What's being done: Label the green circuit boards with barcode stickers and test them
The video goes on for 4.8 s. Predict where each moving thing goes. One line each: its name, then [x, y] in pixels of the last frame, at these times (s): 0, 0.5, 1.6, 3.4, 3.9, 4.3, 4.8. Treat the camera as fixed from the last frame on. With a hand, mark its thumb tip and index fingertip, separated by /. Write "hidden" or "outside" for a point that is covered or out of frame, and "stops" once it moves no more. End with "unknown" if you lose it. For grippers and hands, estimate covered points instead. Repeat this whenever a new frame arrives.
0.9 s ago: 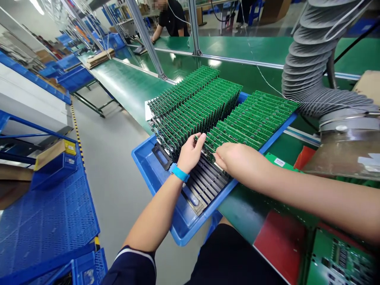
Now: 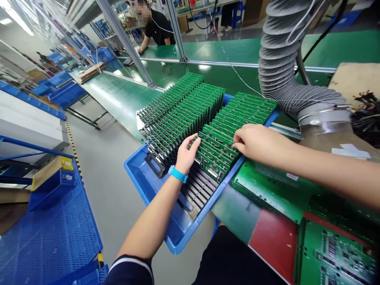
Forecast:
stack of green circuit boards: [211, 163] [208, 163] [203, 164] [204, 166] [204, 166] [204, 166] hidden
green circuit board: [216, 150] [218, 142] [221, 144] hidden hidden hidden hidden
stack of green circuit boards: [338, 256] [338, 256] [338, 256] hidden hidden hidden [187, 180]
left hand: [198, 140]/[197, 135] [197, 139]/[197, 139] [195, 152]/[190, 152] [183, 130]/[203, 143] unknown
right hand: [235, 144]/[237, 146] [231, 140]/[228, 144] [218, 168]/[222, 173] unknown

